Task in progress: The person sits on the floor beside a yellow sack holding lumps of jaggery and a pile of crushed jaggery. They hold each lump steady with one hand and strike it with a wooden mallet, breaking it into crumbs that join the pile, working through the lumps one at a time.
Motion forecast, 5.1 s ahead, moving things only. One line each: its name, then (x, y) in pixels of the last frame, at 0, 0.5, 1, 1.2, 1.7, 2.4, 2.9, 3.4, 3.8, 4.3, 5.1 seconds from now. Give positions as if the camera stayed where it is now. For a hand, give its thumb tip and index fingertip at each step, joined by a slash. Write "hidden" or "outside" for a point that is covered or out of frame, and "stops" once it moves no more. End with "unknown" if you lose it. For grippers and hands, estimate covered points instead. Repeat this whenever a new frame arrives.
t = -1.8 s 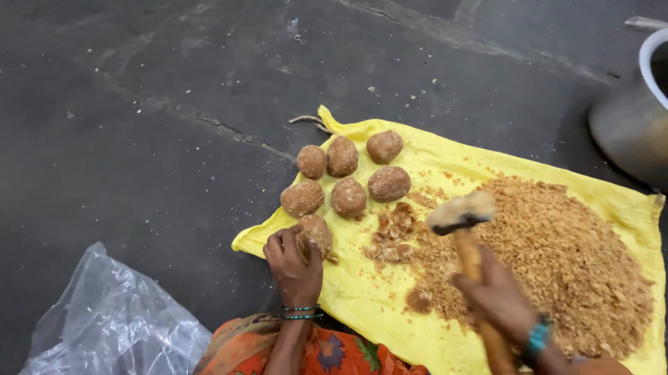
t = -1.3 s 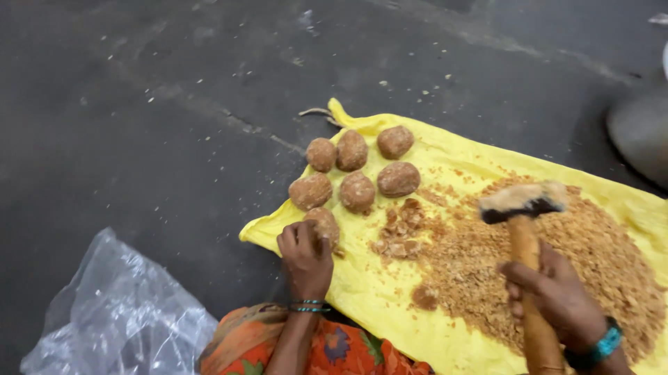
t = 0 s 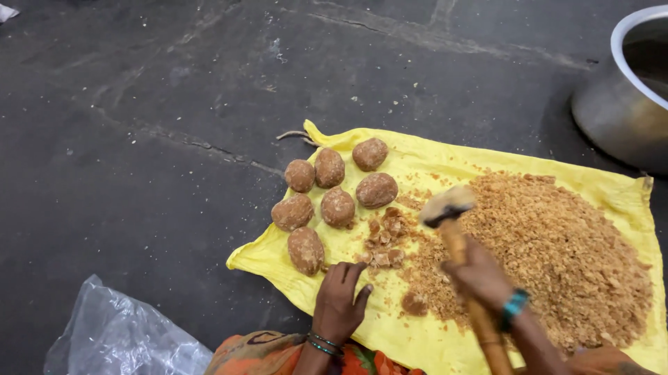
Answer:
wooden-handled mallet: (455, 245) (519, 245) (515, 227) (465, 235) (465, 285) (376, 312) (377, 305) (380, 308) (385, 309) stops
small round jaggery chunk: (414, 304) (414, 304) (414, 304) (414, 304) (383, 295) (340, 282) (343, 277) (343, 274) (346, 273) (348, 265) (352, 269)
left hand: (371, 287)/(366, 265) (373, 283)/(367, 261) (373, 286)/(365, 266) (389, 303)/(384, 275) (387, 300)/(391, 284) (377, 304)/(349, 280) (376, 298)/(349, 278) (384, 302)/(356, 274) (386, 303)/(354, 273) (383, 298)/(355, 270) (367, 301)/(352, 259)
right hand: (438, 264)/(454, 237) (493, 269)/(509, 238) (491, 239)/(497, 225) (452, 250)/(463, 239) (456, 315)/(459, 305) (420, 250)/(430, 228) (485, 292)/(472, 277) (442, 271)/(432, 247) (506, 244)/(493, 221) (465, 312)/(447, 296) (389, 338)/(391, 340)

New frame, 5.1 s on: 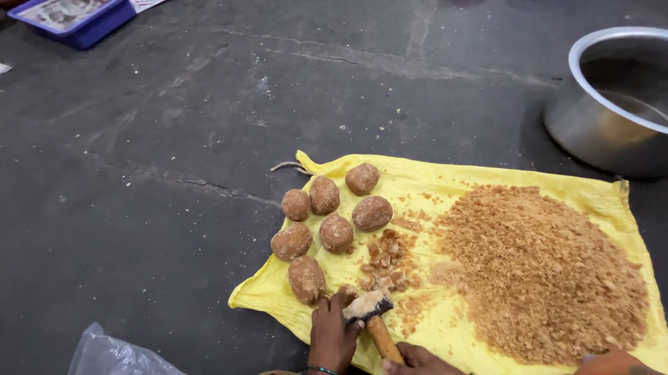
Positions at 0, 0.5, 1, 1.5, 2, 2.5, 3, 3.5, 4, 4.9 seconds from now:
wooden-handled mallet: (380, 335) (457, 286) (469, 281) (446, 280) (449, 273) (454, 273) (461, 276) (484, 279) (477, 273) (464, 290)
heap of broken jaggery pieces: (387, 261) (391, 258) (406, 280) (385, 276) stops
left hand: (360, 326)/(342, 285) (390, 261)/(373, 239) (419, 311)/(405, 261) (360, 304)/(323, 275) (365, 308)/(329, 275) stops
right hand: (385, 362)/(389, 364) (454, 321)/(458, 284) (464, 312)/(477, 286) (444, 308)/(446, 273) (434, 290)/(447, 269) (441, 293)/(450, 271) (449, 293)/(454, 277) (471, 300)/(476, 279) (463, 295)/(474, 262) (456, 318)/(464, 286)

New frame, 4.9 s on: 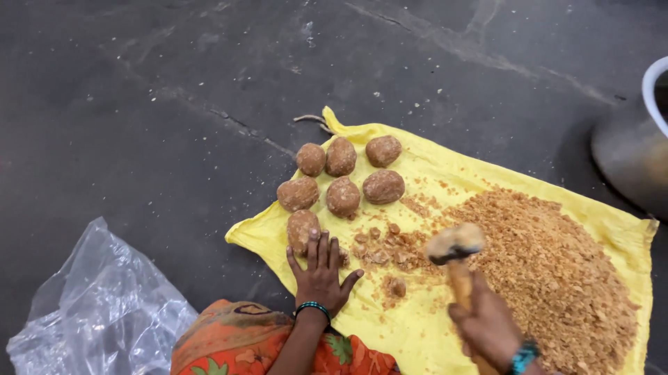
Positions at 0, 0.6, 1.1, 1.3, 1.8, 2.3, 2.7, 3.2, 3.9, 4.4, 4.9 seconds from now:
wooden-handled mallet: (461, 281) (421, 263) (422, 267) (458, 261) (466, 275) (438, 263) (450, 247) (454, 243) (434, 264) (472, 263) (451, 274)
right hand: (445, 304)/(462, 278) (418, 281)/(430, 254) (417, 287)/(426, 266) (439, 280)/(455, 262) (445, 296)/(462, 267) (426, 287)/(444, 257) (432, 268)/(449, 247) (436, 259)/(462, 229) (426, 275)/(439, 260) (456, 273)/(463, 268) (437, 289)/(450, 278)

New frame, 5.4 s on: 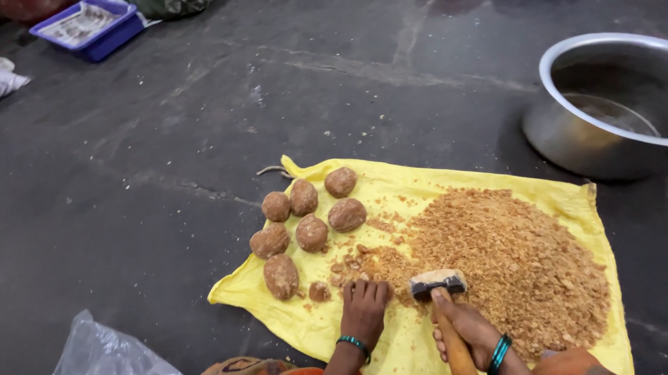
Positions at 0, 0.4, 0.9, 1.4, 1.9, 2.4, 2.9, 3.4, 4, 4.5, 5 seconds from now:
wooden-handled mallet: (448, 321) (441, 314) (431, 252) (455, 241) (448, 247) (424, 275) (423, 259) (420, 261) (434, 276) (424, 269) (410, 287)
left hand: (379, 300)/(382, 286) (346, 274)/(332, 257) (310, 349)/(325, 303) (324, 304)/(315, 293) (290, 272)/(279, 264) (284, 264)/(274, 259) (285, 264)/(276, 262) (282, 261)/(275, 263) (285, 261)/(277, 263) (283, 260)/(276, 265) (279, 261)/(271, 266)
right hand: (436, 292)/(436, 320) (432, 286)/(428, 301) (405, 249)/(418, 237) (434, 226)/(445, 232) (429, 246)/(433, 249) (409, 270)/(419, 275) (404, 256)/(418, 256) (406, 256)/(410, 261) (421, 273)/(429, 272) (407, 266)/(415, 270) (394, 287)/(401, 288)

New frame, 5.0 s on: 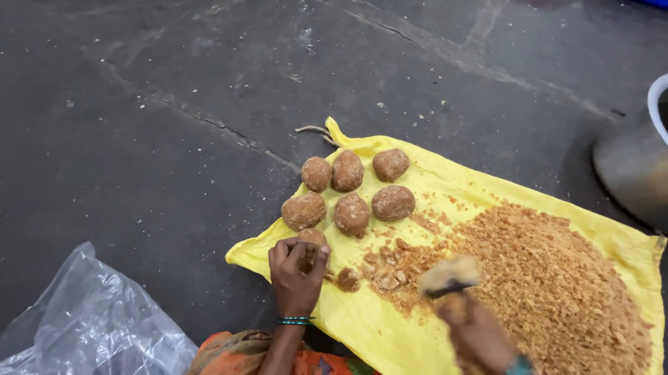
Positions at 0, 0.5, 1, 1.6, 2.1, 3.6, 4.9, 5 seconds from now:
wooden-handled mallet: (457, 309) (481, 285) (508, 303) (428, 301) (464, 296) (435, 282) (437, 297) (461, 285)
right hand: (441, 305)/(443, 306) (460, 276)/(466, 283) (490, 287)/(482, 298) (412, 298)/(424, 287) (439, 282)/(443, 299) (410, 273)/(416, 275) (416, 289)/(422, 290) (438, 270)/(444, 277)

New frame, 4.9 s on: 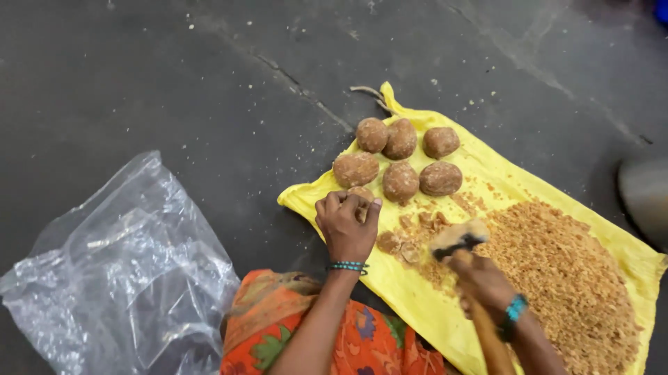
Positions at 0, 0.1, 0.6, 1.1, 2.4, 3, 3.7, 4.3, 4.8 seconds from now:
wooden-handled mallet: (468, 273) (499, 264) (499, 268) (485, 263) (483, 259) (460, 264) (454, 260) (495, 262) (486, 268)
right hand: (451, 262)/(450, 265) (482, 247)/(479, 256) (478, 253)/(476, 258) (467, 242)/(467, 252) (465, 247)/(468, 248) (438, 245)/(441, 249) (432, 249)/(436, 247) (480, 238)/(473, 244) (470, 247)/(466, 252)

